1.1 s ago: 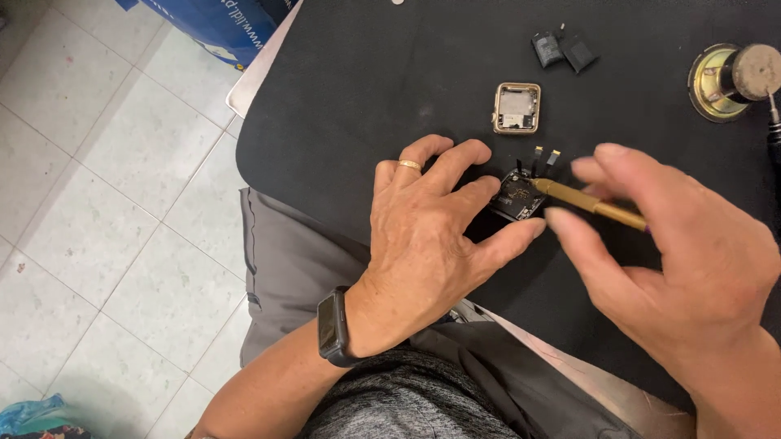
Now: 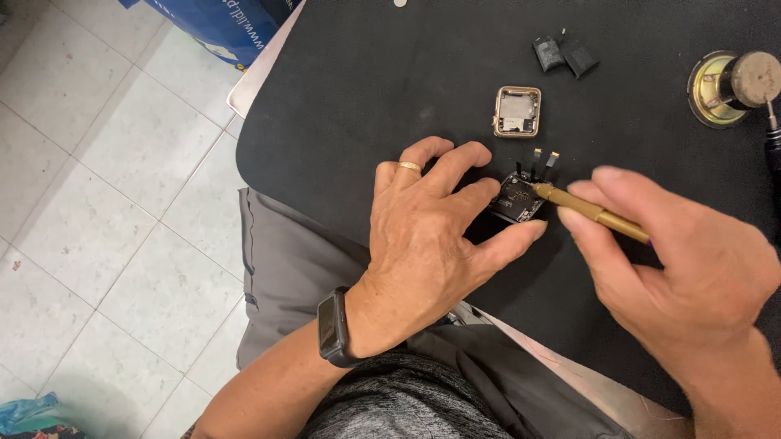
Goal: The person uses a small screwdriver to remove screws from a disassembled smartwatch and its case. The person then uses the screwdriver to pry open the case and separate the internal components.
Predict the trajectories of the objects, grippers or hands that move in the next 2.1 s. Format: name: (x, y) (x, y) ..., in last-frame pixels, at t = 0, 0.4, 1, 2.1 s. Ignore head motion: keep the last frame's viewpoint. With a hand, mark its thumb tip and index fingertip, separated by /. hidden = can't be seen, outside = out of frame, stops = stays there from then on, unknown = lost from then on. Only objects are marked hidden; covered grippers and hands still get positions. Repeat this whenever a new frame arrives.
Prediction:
right hand: (577, 194)/(605, 166) (574, 191)/(598, 185) (579, 201)/(594, 185) (586, 206)/(611, 181)

